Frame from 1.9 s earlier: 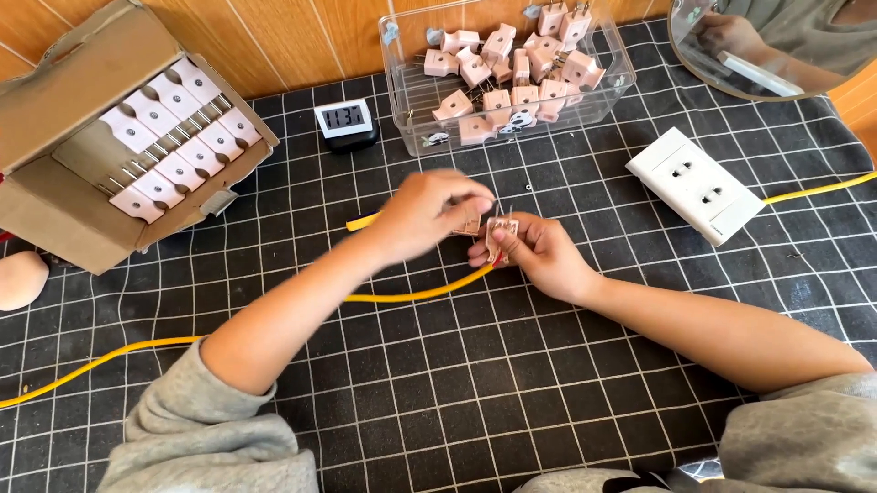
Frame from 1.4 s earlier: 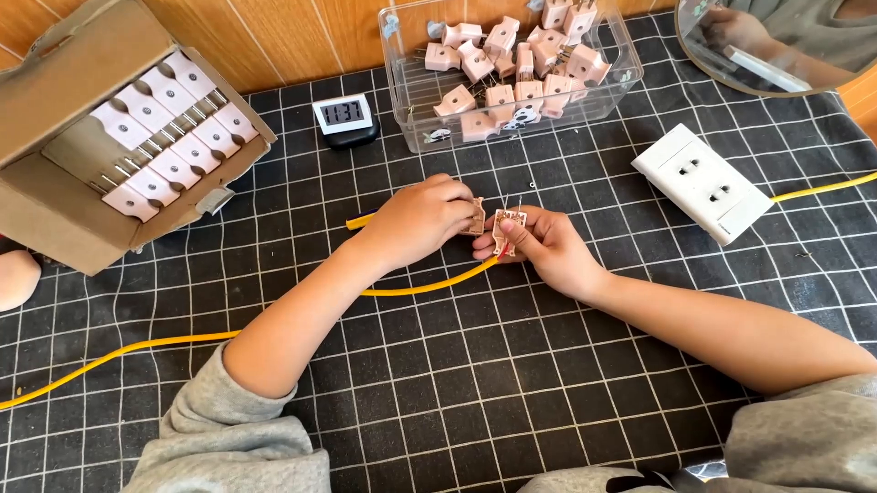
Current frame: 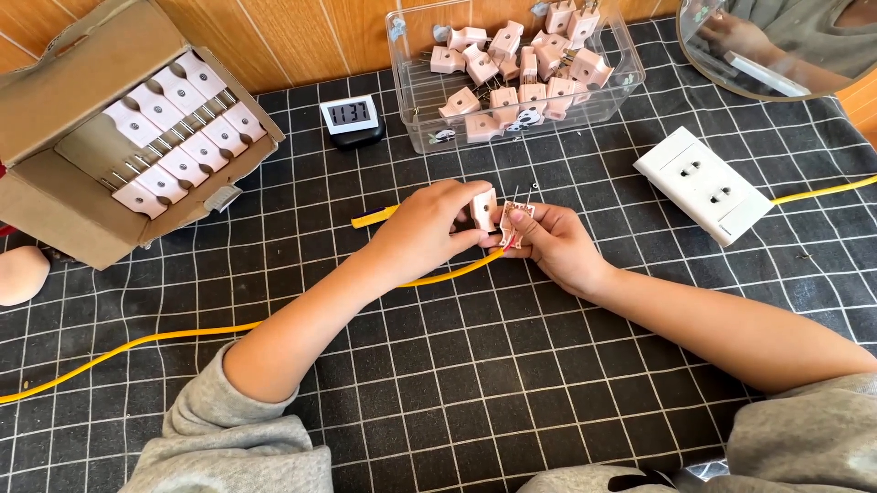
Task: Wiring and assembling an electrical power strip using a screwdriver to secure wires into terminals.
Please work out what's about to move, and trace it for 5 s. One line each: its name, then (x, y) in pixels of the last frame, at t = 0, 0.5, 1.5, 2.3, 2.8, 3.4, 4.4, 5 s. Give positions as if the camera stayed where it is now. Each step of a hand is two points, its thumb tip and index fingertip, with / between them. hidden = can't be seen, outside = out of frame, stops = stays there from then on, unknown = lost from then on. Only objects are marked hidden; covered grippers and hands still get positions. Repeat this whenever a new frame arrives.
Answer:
pink two-pin plug body: (517, 225) (514, 226) (517, 233) (523, 226) (501, 213) (501, 223) (502, 224) (508, 229)
pink plug cover: (484, 210) (479, 203) (515, 220) (519, 220) (497, 210) (498, 223) (499, 223) (508, 227)
yellow-handled screwdriver: (375, 216) (375, 216) (375, 216) (375, 216) (375, 216) (375, 216) (375, 216) (394, 197)
left hand: (484, 237)/(490, 185) (474, 230)/(484, 183) (503, 239)/(516, 213) (502, 249)/(513, 224) (501, 214)/(497, 208) (499, 220)/(500, 212) (501, 217)/(497, 205) (473, 205)/(462, 184)
right hand: (511, 211)/(492, 217) (510, 213)/(490, 218) (509, 221)/(494, 218) (503, 236)/(493, 220) (505, 237)/(508, 182) (539, 187)/(538, 182) (517, 211)/(501, 221) (502, 245)/(502, 228)

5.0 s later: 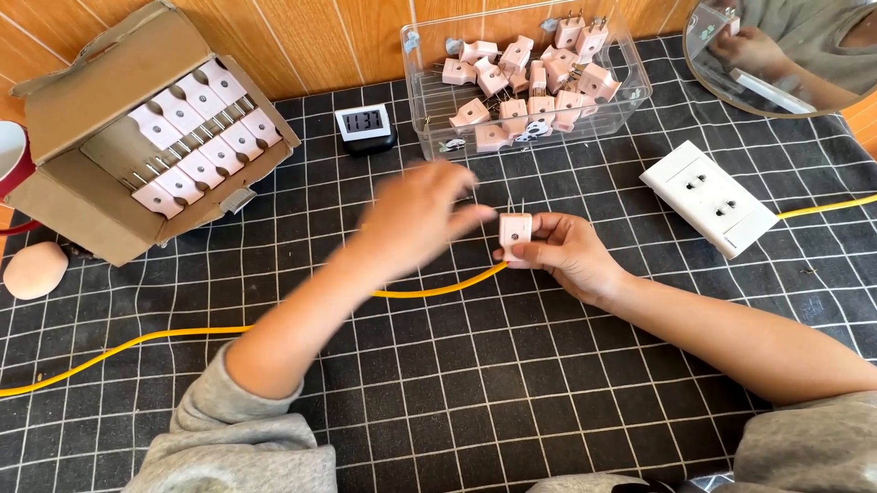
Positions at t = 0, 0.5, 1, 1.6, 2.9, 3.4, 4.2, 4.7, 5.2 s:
yellow-handled screwdriver: (412, 202) (422, 188) (451, 206) (453, 230) (477, 241) (490, 234) (451, 240) (488, 236) (479, 233)
yellow plug cable: (226, 330) (303, 312) (219, 325) (242, 325) (256, 317) stops
left hand: (481, 213)/(471, 192) (401, 198)/(413, 191) (456, 218)/(449, 204) (472, 222)/(461, 226) (485, 253)/(474, 246) (479, 249)/(477, 236) (478, 247)/(485, 228) (491, 255)/(502, 253) (485, 236)/(476, 204)
right hand: (509, 253)/(509, 237) (516, 235)/(514, 224) (515, 235)/(513, 222) (513, 237)/(514, 225) stops

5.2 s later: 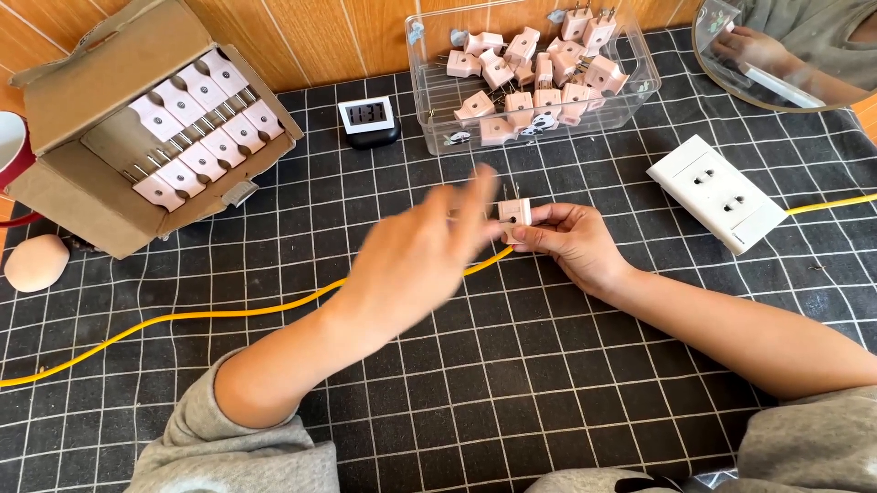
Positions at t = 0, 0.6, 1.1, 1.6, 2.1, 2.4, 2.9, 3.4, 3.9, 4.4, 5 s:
pink two-pin plug body: (515, 218) (514, 215) (518, 210) (556, 176) (539, 191) (557, 193) (538, 224) (515, 191) (510, 221) (500, 236) (498, 236)
pink plug cover: (513, 215) (512, 213) (516, 208) (552, 175) (534, 191) (553, 192) (537, 225) (518, 191) hidden hidden hidden
yellow-handled screwdriver: (496, 220) (485, 229) (491, 229) (461, 204) (445, 191) stops
white power strip: (717, 193) (717, 193) (717, 193) (717, 193) (717, 193) (717, 193) (717, 193) (667, 191) (529, 243) (527, 238) (525, 232)
yellow plug cable: (260, 311) (259, 315) (260, 312) (262, 294) (253, 303) (286, 310) (278, 322) (263, 291) (259, 320) (261, 309) (253, 312)
left hand: (495, 228)/(486, 195) (486, 234)/(497, 227) (483, 241)/(499, 234) (479, 196)/(489, 186) (434, 205)/(431, 186) (557, 328)/(562, 301) (526, 238)/(534, 207) (515, 212)/(511, 187) (520, 234)/(516, 216) (504, 253)/(499, 223) (503, 279)/(505, 198)
right hand: (514, 232)/(516, 221) (514, 233)/(514, 222) (518, 226)/(520, 215) (544, 192)/(554, 182) (553, 185)/(532, 177) (569, 185)/(539, 172) (546, 215)/(549, 205) (661, 241)/(694, 179) (527, 281)/(520, 210) (527, 269)/(517, 209) (528, 270)/(521, 198)

